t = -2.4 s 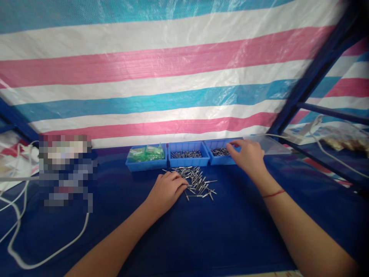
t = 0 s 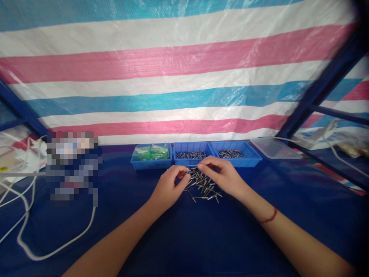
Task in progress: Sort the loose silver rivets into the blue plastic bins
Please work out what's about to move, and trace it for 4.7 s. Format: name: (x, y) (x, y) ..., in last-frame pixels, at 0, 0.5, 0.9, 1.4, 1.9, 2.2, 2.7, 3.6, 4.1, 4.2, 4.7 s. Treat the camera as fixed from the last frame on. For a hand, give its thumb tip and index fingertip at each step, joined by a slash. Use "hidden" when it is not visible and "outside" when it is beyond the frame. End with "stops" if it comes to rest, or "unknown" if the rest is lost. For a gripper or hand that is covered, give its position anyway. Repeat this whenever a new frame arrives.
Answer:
left hand: (189, 176)/(190, 173) (196, 193)/(195, 193) (191, 193)/(193, 193) (190, 180)/(192, 179) (189, 175)/(187, 167) (189, 175)/(187, 166) (187, 174)/(185, 165) (187, 182)/(188, 184) (188, 178)/(192, 173) (189, 177)/(191, 170) (190, 174)/(189, 175)
right hand: (200, 166)/(199, 170) (236, 149)/(237, 150) (210, 162)/(208, 165) (193, 179)/(192, 182) (191, 181)/(194, 189) (191, 180)/(193, 188) (192, 174)/(192, 175) (204, 166)/(200, 167) (193, 181)/(191, 186) (192, 182)/(191, 187) (191, 178)/(189, 181)

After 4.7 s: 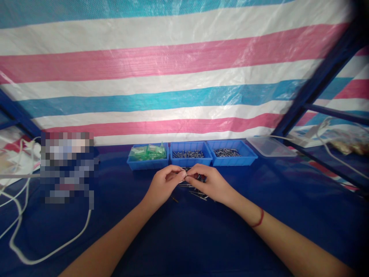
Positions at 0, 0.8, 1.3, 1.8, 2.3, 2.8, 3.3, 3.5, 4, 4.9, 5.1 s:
silver rivet: hidden hidden hidden hidden (186, 176) (186, 174) (186, 173) (186, 171) (196, 163) hidden hidden
left hand: (186, 174)/(185, 174) (183, 174)/(185, 173) (172, 191)/(176, 179) (179, 184)/(179, 187) (183, 176)/(185, 178) (184, 175)/(186, 175) (184, 174)/(186, 175) (182, 174)/(186, 173) (183, 177)/(187, 173) (178, 173)/(179, 174) (185, 174)/(187, 176)
right hand: (187, 178)/(185, 181) (189, 173)/(189, 173) (228, 144)/(231, 139) (196, 169)/(192, 167) (189, 179)/(186, 184) (187, 178)/(183, 182) (188, 177)/(186, 179) (189, 175)/(189, 176) (201, 161)/(200, 164) (192, 172)/(190, 175) (188, 174)/(188, 176)

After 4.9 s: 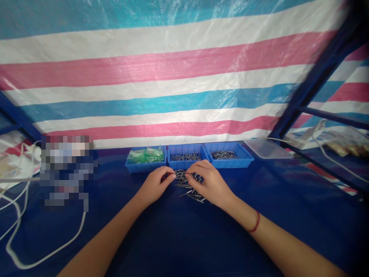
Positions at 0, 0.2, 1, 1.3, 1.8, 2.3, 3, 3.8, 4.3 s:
left hand: (175, 176)/(176, 177) (181, 177)/(183, 179) (180, 177)/(181, 177) (178, 176)/(179, 174) (186, 194)/(186, 175) (189, 195)/(188, 176) (183, 184)/(187, 177) (179, 173)/(180, 171) (179, 173)/(181, 171)
right hand: (188, 175)/(186, 178) (184, 177)/(184, 179) (186, 175)/(184, 177) (185, 177)/(183, 179) (222, 148)/(223, 146) (200, 197)/(195, 177) (192, 178)/(190, 179) (183, 176)/(184, 175) (181, 178)/(179, 180)

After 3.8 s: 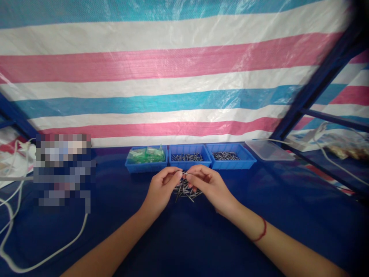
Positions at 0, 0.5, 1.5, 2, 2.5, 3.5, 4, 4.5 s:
left hand: (182, 173)/(183, 172) (182, 174)/(183, 172) (184, 176)/(184, 176) (188, 199)/(184, 177) (180, 186)/(184, 185) (187, 182)/(189, 183) (186, 182)/(187, 180) (184, 179)/(183, 175)
right hand: (186, 177)/(187, 176) (184, 179)/(182, 181) (188, 176)/(190, 176) (230, 147)/(229, 144) (199, 171)/(193, 172) (189, 177)/(189, 178) (190, 177)/(189, 177) (192, 175)/(190, 176)

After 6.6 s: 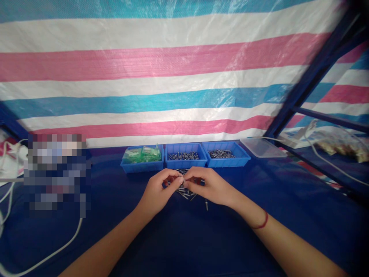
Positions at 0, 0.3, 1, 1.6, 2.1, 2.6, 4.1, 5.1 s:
silver rivet: hidden hidden hidden (201, 179) (187, 176) (183, 178) (220, 148) hidden
left hand: (181, 180)/(183, 180) (179, 178)/(180, 176) (182, 189)/(184, 183) (182, 189)/(184, 183) (181, 179)/(182, 176) (181, 179)/(181, 181) (181, 185)/(184, 181) (186, 184)/(187, 179)
right hand: (186, 184)/(183, 186) (188, 178)/(187, 179) (221, 146)/(221, 147) (207, 182)/(207, 183) (189, 180)/(190, 184) (185, 183)/(184, 187) (221, 146)/(219, 150) (193, 183)/(196, 187)

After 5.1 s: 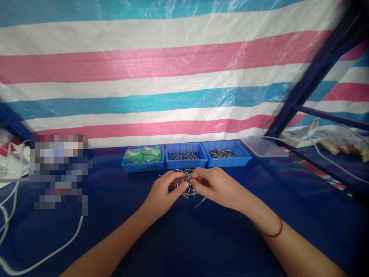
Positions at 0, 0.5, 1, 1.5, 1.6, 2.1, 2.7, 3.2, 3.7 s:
silver rivet: (190, 181) (185, 180) (185, 178) (183, 174) (183, 173) (223, 144) hidden hidden hidden
left hand: (186, 184)/(187, 178) (182, 179)/(183, 181) (181, 179)/(181, 181) (178, 176)/(179, 176) (178, 176)/(179, 177) (193, 213)/(202, 212) (191, 198)/(191, 200) (177, 175)/(178, 166) (179, 177)/(181, 179)
right hand: (193, 182)/(196, 187) (187, 187)/(189, 191) (185, 186)/(188, 192) (187, 179)/(189, 181) (187, 178)/(189, 180) (222, 142)/(222, 144) (198, 164)/(201, 172) (184, 181)/(185, 188) (184, 181)/(181, 187)

